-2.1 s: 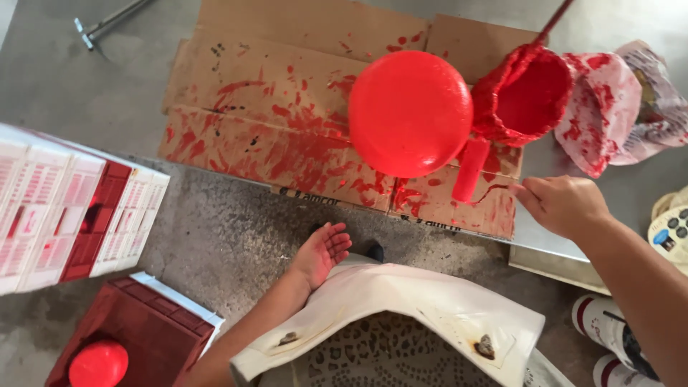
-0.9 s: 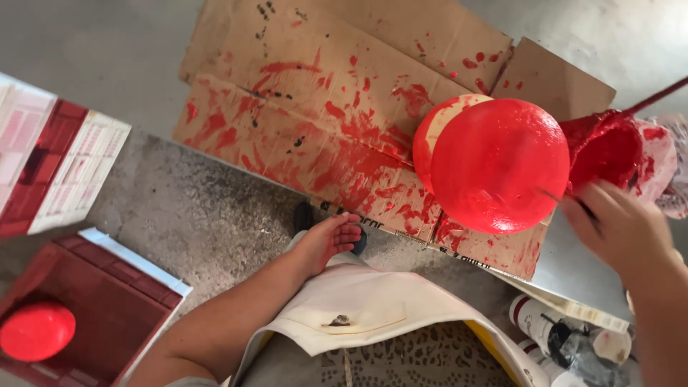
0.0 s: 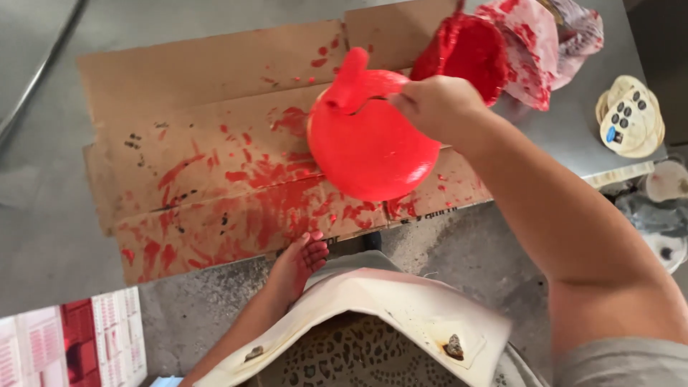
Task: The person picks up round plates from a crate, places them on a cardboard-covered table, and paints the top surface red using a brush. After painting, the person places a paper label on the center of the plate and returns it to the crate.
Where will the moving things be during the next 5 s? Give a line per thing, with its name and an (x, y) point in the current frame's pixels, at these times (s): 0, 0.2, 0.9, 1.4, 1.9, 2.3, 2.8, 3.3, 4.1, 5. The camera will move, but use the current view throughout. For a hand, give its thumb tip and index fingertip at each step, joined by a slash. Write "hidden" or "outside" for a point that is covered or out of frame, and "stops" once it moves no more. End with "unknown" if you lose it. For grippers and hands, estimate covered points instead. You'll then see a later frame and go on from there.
small red paint roller: (348, 82) (405, 97) (465, 99) stops
round paper label: (628, 119) (628, 119) (628, 119) (630, 116) (638, 115) (547, 38) (386, 125) stops
left hand: (307, 236)/(320, 235) (313, 239)/(325, 237) (328, 250)/(338, 246) (337, 250)/(343, 247) (339, 249)/(345, 245) (349, 244)/(353, 239) (321, 269)/(328, 260) (361, 192)/(334, 154) (348, 139)/(328, 100) (275, 243)/(251, 226)
right hand: (396, 101)/(417, 105) (449, 118)/(469, 126) (468, 134)/(462, 154) (597, 121)/(644, 112) (642, 122)/(643, 127) (542, 81)/(548, 86) (408, 173)/(406, 144) (415, 128)/(412, 96) (395, 164)/(385, 112) (406, 148)/(418, 100)

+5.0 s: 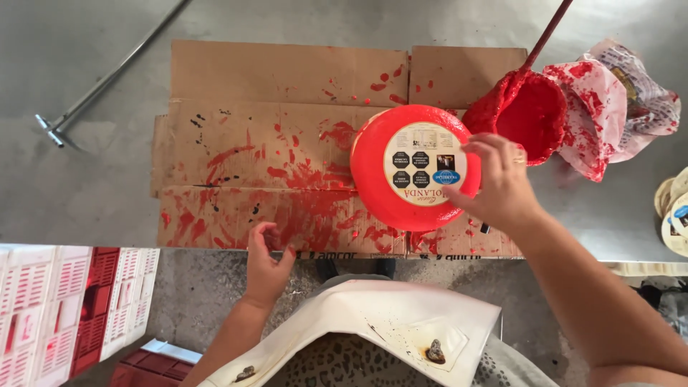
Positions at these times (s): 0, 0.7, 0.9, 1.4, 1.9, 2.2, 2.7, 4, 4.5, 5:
red-coated cheese wheel: (417, 168) (417, 168) (417, 168) (417, 168) (417, 168) (417, 168) (417, 168) (424, 169) (327, 171) (29, 353)
round paper label: (425, 163) (425, 163) (425, 163) (425, 163) (425, 163) (425, 163) (425, 163) (429, 164) (331, 176) (8, 361)
left hand: (293, 247)/(276, 225) (258, 248)/(247, 230) (275, 228)/(268, 209) (338, 157)/(358, 167) (334, 169)/(347, 171) (332, 178)/(342, 179) (321, 185)/(335, 186) (337, 141)/(368, 169) (255, 182)/(284, 183) outside
right hand: (440, 190)/(462, 147) (453, 171)/(486, 139) (497, 176)/(506, 164) (507, 128)/(474, 134) (410, 119)/(428, 79) (450, 139)/(470, 103) (399, 182)/(412, 138) (504, 139)/(467, 151) unknown

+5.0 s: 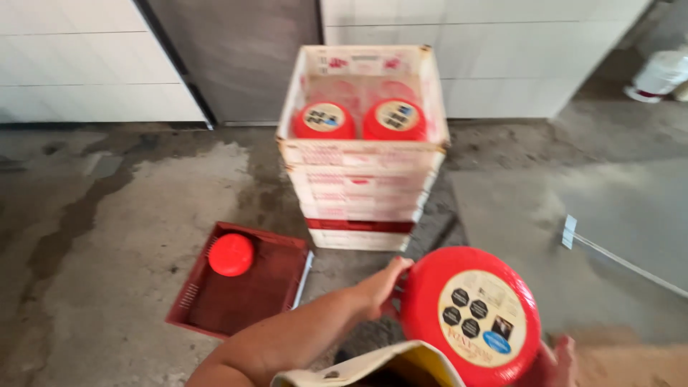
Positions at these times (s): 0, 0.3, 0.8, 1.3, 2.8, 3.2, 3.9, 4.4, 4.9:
red-coated cheese wheel: (470, 316) (378, 189) (345, 62) (339, 72) hidden hidden hidden hidden hidden
round paper label: (482, 318) (386, 183) (348, 58) (342, 68) hidden hidden hidden hidden hidden
partly red-coated yellow cheese wheel: (231, 255) (231, 255) (231, 255) (231, 255) (231, 255) (231, 255) (228, 251) (242, 289) (231, 275)
left hand: (410, 259)/(417, 278) (330, 158)/(344, 176) (306, 55)/(314, 76) (314, 59)/(314, 82) (161, 289)/(158, 290) (200, 291)/(200, 296) (221, 304)/(223, 311) (218, 284)/(222, 298) (203, 272)/(197, 284)
right hand: (568, 335)/(508, 326) (448, 194)/(417, 204) (386, 41)/(371, 59) (369, 60)/(361, 76) (274, 245)/(274, 241) (270, 254)/(271, 250) (208, 246)/(225, 239) (237, 258)/(245, 277) (234, 249)/(242, 251)

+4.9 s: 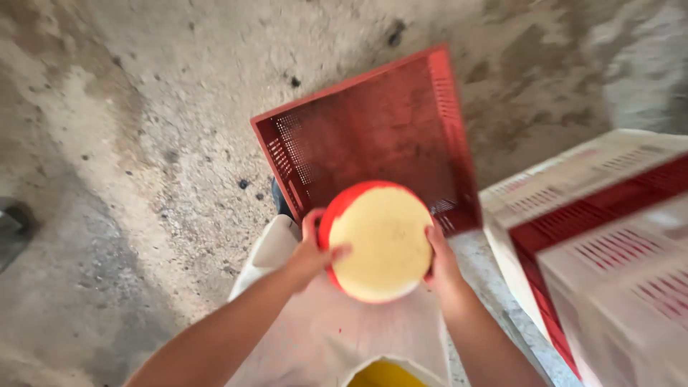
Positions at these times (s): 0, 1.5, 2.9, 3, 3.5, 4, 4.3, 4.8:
partly red-coated yellow cheese wheel: (377, 242) outside outside outside outside stops
left hand: (355, 242)/(329, 210) outside outside outside outside outside outside outside
right hand: (424, 222)/(424, 209) outside outside outside outside outside outside outside

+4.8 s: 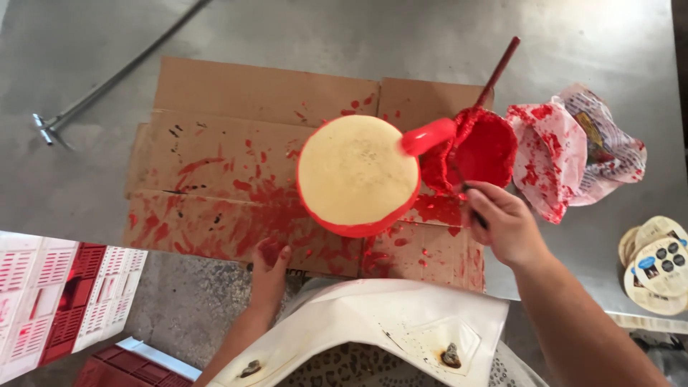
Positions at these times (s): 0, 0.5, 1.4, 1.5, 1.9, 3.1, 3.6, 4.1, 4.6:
small red paint roller: (427, 138) (351, 142) (427, 176) (415, 138) (424, 187) (425, 174) (428, 172) (422, 183) (408, 168)
left hand: (287, 244)/(269, 238) (257, 251)/(240, 246) (330, 154)/(318, 128) (340, 131)/(326, 112) (329, 131)/(319, 117) (332, 133)/(319, 123) (331, 131)/(320, 124) (331, 132)/(319, 125) (303, 169)/(288, 163)
right hand: (475, 193)/(463, 185) (423, 181)/(419, 166) (458, 228)/(452, 222) (441, 191)/(436, 189) (444, 237)/(436, 253) (459, 223)/(460, 204) (450, 224)/(448, 203) (430, 237)/(420, 236) (434, 216)/(436, 198)

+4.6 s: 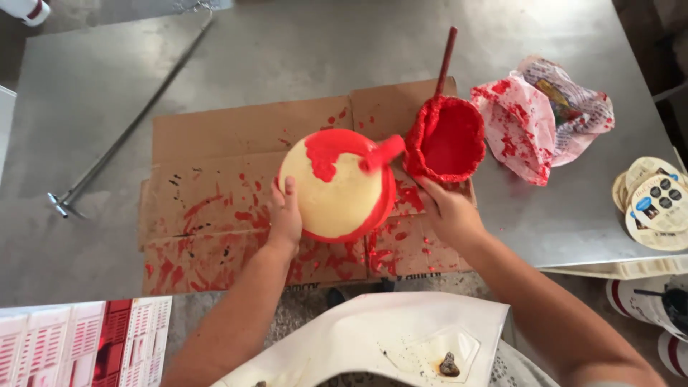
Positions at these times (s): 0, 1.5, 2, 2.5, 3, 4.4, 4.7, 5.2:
small red paint roller: (382, 155) (395, 178) (396, 203) (387, 188) (363, 154) (397, 214) (368, 144) (333, 144)
left hand: (288, 178)/(277, 179) (289, 141)/(286, 145) (284, 147)/(279, 154) (264, 192)/(282, 197) (277, 189)/(299, 201) (297, 212)/(323, 213) stops
right hand: (421, 197)/(419, 181) (420, 227)/(413, 227) (426, 254)/(419, 258) (438, 231)/(425, 205) (419, 193)/(403, 171) (430, 253)/(423, 241) (413, 178)/(410, 164) (396, 159)/(377, 145)

